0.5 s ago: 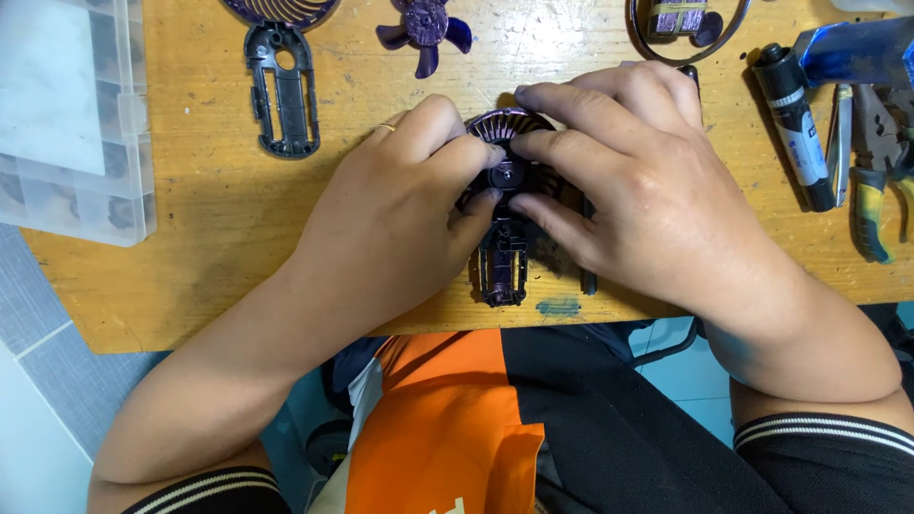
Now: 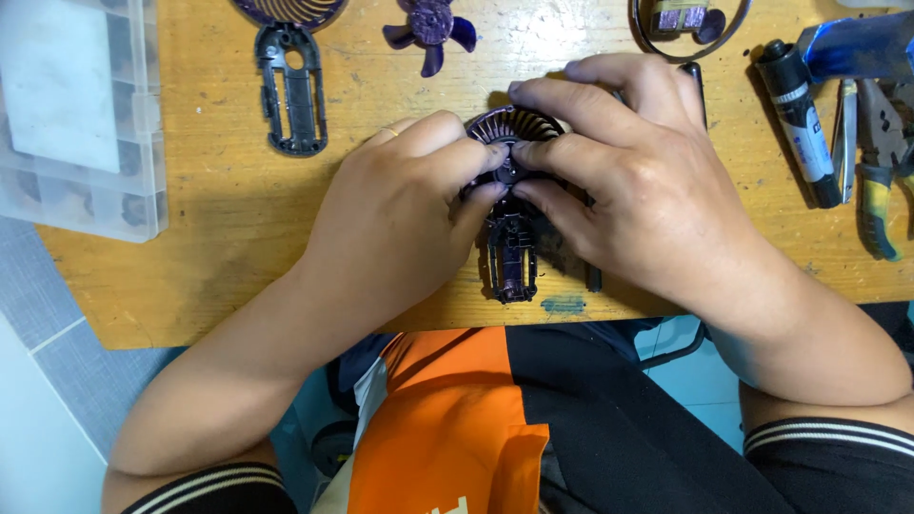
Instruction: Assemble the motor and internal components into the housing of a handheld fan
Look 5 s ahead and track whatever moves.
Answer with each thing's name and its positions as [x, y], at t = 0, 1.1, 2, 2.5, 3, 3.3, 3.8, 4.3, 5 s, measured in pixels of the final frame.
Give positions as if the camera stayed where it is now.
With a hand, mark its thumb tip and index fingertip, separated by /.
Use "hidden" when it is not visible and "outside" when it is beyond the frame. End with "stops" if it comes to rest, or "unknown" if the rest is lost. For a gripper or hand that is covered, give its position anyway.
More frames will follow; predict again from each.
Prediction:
left hand: [495, 191]/[465, 190] [502, 183]/[499, 155] [512, 240]/[492, 170] [481, 224]/[495, 173] [481, 220]/[488, 167] [478, 218]/[485, 170] [490, 223]/[478, 180] [486, 221]/[494, 167] [486, 221]/[487, 174]
right hand: [512, 181]/[525, 151] [514, 176]/[524, 141] [518, 178]/[520, 151] [521, 198]/[545, 181] [528, 200]/[536, 179] [534, 197]/[538, 179] [543, 192]/[533, 180] [538, 190]/[534, 183] [543, 197]/[545, 184]

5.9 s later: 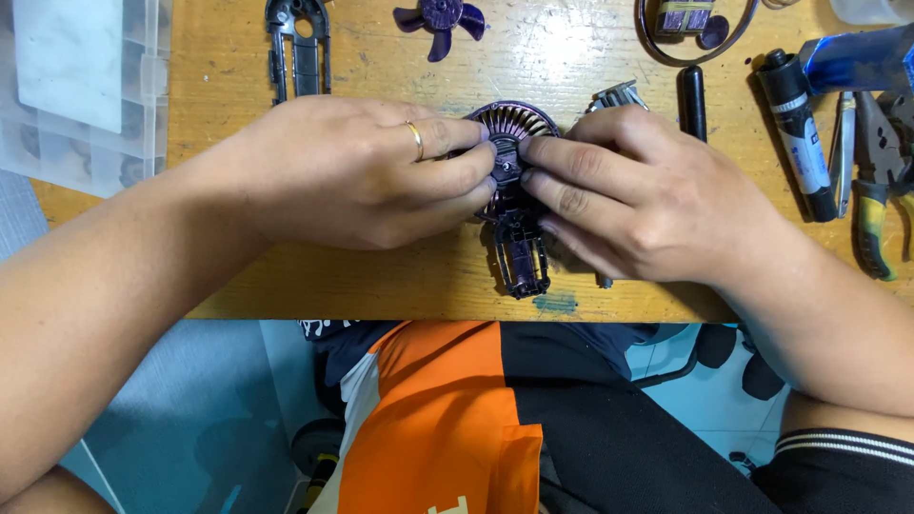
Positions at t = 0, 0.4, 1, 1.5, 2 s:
left hand: [473, 190]/[479, 175] [468, 179]/[467, 179] [469, 182]/[474, 182] [459, 200]/[485, 191] [457, 208]/[489, 199]
right hand: [536, 208]/[530, 173] [538, 232]/[532, 185] [549, 246]/[535, 192] [552, 255]/[532, 191] [552, 226]/[560, 184]

